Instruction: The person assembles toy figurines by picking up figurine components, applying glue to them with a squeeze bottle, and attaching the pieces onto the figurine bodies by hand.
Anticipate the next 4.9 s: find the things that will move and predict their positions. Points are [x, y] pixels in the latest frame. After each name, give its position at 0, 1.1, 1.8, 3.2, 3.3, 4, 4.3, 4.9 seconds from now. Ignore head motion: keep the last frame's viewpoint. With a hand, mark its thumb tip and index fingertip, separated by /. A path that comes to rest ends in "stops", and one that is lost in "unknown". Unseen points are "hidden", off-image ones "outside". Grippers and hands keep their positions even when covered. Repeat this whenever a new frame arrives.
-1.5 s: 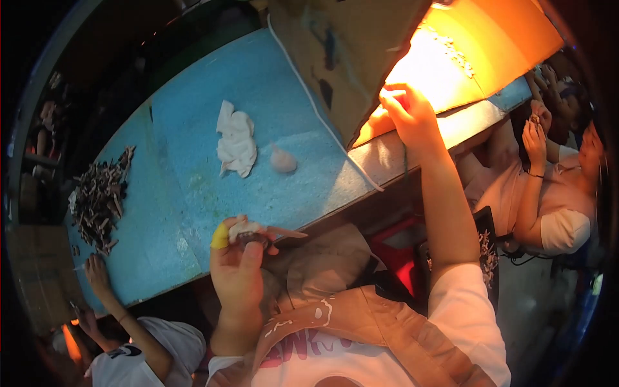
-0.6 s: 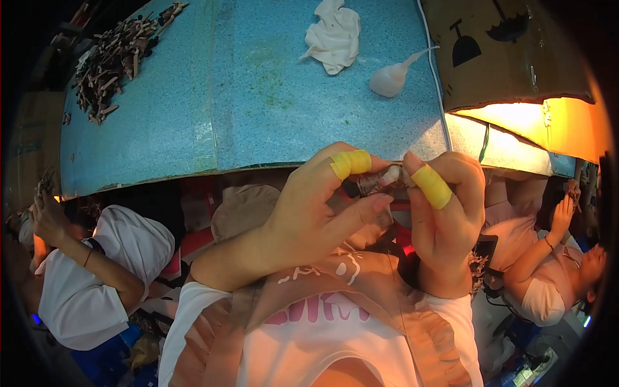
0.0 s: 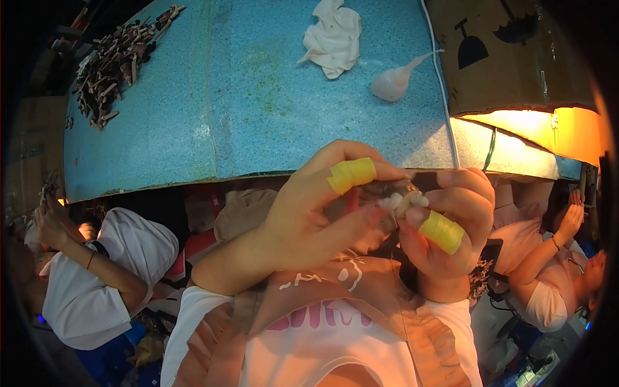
toy figurine body with sword: [399, 196] [388, 201] [391, 200] [368, 210] [368, 211] [315, 156] [239, 71] hidden
toy figurine body with sword: [168, 16] [168, 16] [168, 16] [168, 16] [168, 16] [168, 16] [168, 16] [184, 24]
small beige figurine piece: [415, 202] [387, 207] [394, 177] [361, 213] [360, 214] hidden hidden hidden
left hand: [377, 222]/[391, 173] [375, 211]/[386, 174] [380, 250]/[383, 161] [372, 229]/[378, 148] [371, 228]/[378, 148] [303, 159]/[300, 104] [228, 55]/[241, 60] [194, 33]/[180, 26]
right hand: [399, 212]/[414, 213] [397, 229]/[419, 208] [398, 248]/[416, 166] [381, 222]/[385, 193] [381, 222]/[385, 193] [413, 110]/[436, 71] [387, 87]/[395, 68] [380, 90]/[386, 73]

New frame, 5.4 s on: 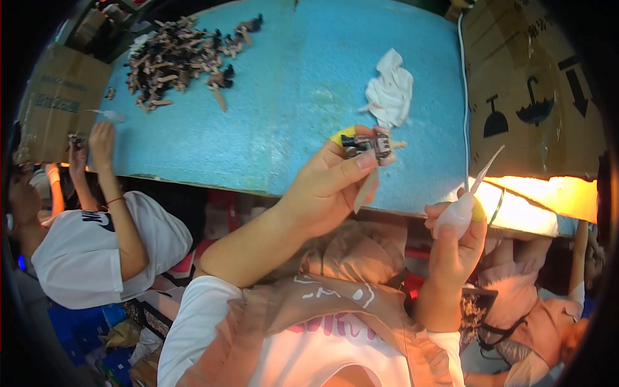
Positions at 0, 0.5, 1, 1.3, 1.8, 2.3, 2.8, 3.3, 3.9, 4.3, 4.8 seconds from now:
translucent glue squeeze bottle: [457, 215] [463, 288] [436, 305] [432, 304] [435, 303] [444, 300] [441, 298] [448, 158] [438, 149] stops
toy figurine body with sword: [373, 147] [397, 193] [396, 204] [396, 206] [396, 204] [396, 204] [394, 203] [368, 194] [367, 186] [354, 182] [399, 240]
left hand: [364, 147]/[377, 129] [401, 212]/[402, 172] [399, 226]/[396, 193] [400, 227]/[395, 194] [397, 223]/[395, 193] [399, 224]/[395, 191] [397, 226]/[396, 185] [382, 216]/[376, 177] [381, 204]/[378, 166] [367, 196]/[368, 160] [395, 260]/[411, 225]
right hand: [441, 223]/[466, 187] [458, 308]/[484, 272] [431, 319]/[451, 318] [428, 317]/[441, 319] [430, 318]/[441, 319] [441, 317]/[455, 313] [435, 314]/[450, 313] [434, 168]/[449, 152] [518, 153]/[515, 152] [520, 155]/[520, 155] [440, 248]/[457, 234]

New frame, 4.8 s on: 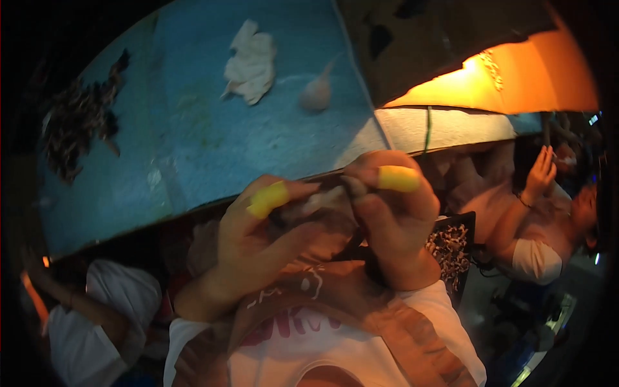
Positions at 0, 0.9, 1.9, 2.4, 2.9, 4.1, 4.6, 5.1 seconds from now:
toy figurine body with sword: [314, 207] [322, 203] [327, 205] [330, 196] [326, 209] [324, 202] [331, 196] [330, 198]
small beige figurine piece: [352, 185] [355, 188] [335, 215] [342, 209] [335, 224] [331, 209] [331, 174] [327, 177]
left hand: [313, 231]/[309, 188] [326, 226]/[322, 183] [315, 227]/[319, 183] [332, 227]/[321, 171] [318, 226]/[326, 190] [319, 213]/[322, 182] [332, 235]/[322, 164] [332, 249]/[316, 167]
right hand: [352, 200]/[363, 176] [350, 197]/[368, 181] [338, 226]/[352, 213] [338, 211]/[352, 199] [340, 224]/[344, 195] [336, 208]/[355, 182] [328, 234]/[340, 165] [335, 241]/[337, 169]

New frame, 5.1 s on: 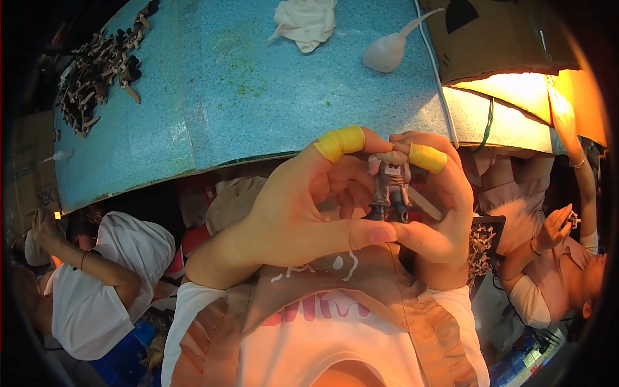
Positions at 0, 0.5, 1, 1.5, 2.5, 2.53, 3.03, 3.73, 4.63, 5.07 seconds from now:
translucent glue squeeze bottle: [385, 53] [385, 53] [385, 53] [385, 53] [385, 53] [385, 53] [385, 53] [385, 53] [398, 62] [462, 141]
toy figurine body with sword: [390, 183] [396, 183] [365, 186] [361, 187] [316, 151] [315, 152] [320, 154] [326, 144] hidden hidden
toy figurine body with sword: [146, 15] [146, 15] [146, 15] [146, 15] [146, 15] [146, 15] [146, 15] [146, 15] outside [286, 118]
small beige figurine piece: [392, 158] [404, 161] [357, 183] [352, 183] [292, 144] [291, 145] [297, 147] hidden hidden hidden
left hand: [383, 244]/[380, 142] [384, 257]/[390, 136] [368, 197]/[372, 119] [359, 199]/[366, 118] [274, 153]/[320, 88] [274, 154]/[320, 89] [310, 151]/[321, 89] [323, 141]/[319, 90] outside [311, 121]/[323, 68]
right hand: [384, 232]/[404, 150] [393, 235]/[394, 153] [376, 195]/[386, 162] [383, 192]/[382, 163] [416, 204]/[396, 170] [416, 204]/[395, 171] [421, 201]/[397, 170] [412, 87]/[442, 45] [385, 72]/[398, 46] [454, 151]/[446, 94]

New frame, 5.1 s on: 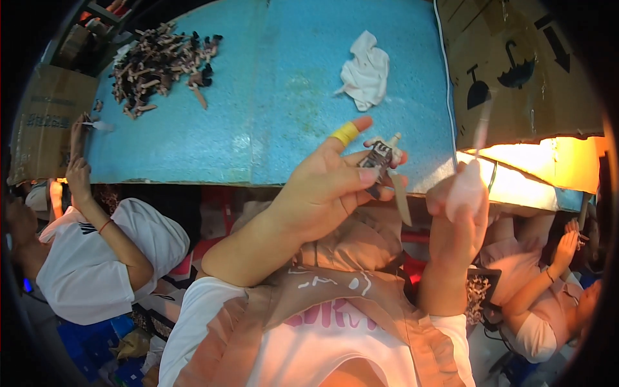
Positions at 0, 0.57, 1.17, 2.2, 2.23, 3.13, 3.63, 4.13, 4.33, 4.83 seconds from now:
translucent glue squeeze bottle: [465, 192] [438, 288] [430, 290] [438, 284] [438, 282] [433, 148] [415, 131] stops
toy figurine body with sword: [380, 161] [369, 188] [370, 192] [368, 191] [368, 190] [369, 173] [361, 167] [390, 185] [390, 193] [409, 216]
left hand: [368, 165]/[378, 127] [392, 207]/[392, 168] [390, 207]/[383, 172] [387, 206]/[381, 171] [387, 206]/[381, 170] [367, 192]/[360, 147] [351, 175]/[349, 141] [377, 198]/[379, 163] [378, 207]/[383, 171] [400, 241]/[414, 205]
right hand: [460, 201]/[461, 159] [435, 311]/[456, 296] [428, 309]/[441, 306] [440, 308]/[452, 294] [442, 307]/[454, 293] [424, 160]/[428, 143] [508, 140]/[515, 139] [506, 134]/[508, 128] [515, 138]/[514, 135] [435, 227]/[456, 215]

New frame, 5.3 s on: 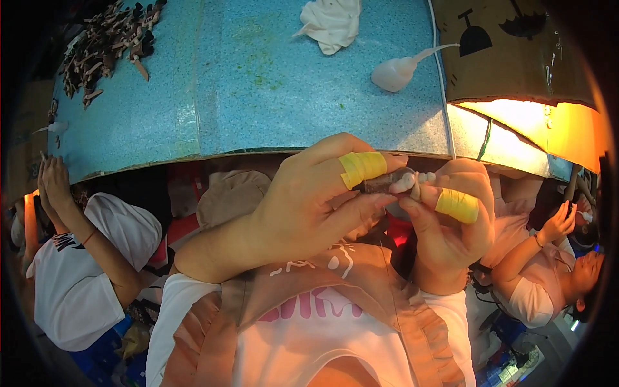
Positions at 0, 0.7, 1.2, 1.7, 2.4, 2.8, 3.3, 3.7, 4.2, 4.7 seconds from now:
toy figurine body with sword: [391, 182] [388, 191] [377, 182] [382, 159] [391, 182] [391, 174] [367, 182] [366, 182] [323, 134] hidden
small beige figurine piece: [419, 185] [396, 207] [382, 198] [393, 137] [396, 158] [401, 157] [364, 182] [362, 183] hidden hidden
left hand: [379, 202]/[398, 159] [372, 214]/[398, 170] [363, 196]/[391, 160] [384, 193]/[388, 125] [387, 238]/[391, 141] [384, 235]/[394, 126] [369, 198]/[379, 119] [368, 199]/[378, 122] [319, 139]/[320, 75] unknown
right hand: [396, 201]/[424, 189] [398, 208]/[412, 190] [388, 191]/[402, 174] [368, 198]/[404, 136] [376, 234]/[409, 150] [382, 207]/[399, 146] [376, 192]/[386, 156] [375, 192]/[382, 158] [402, 103]/[432, 68] [380, 84]/[388, 68]

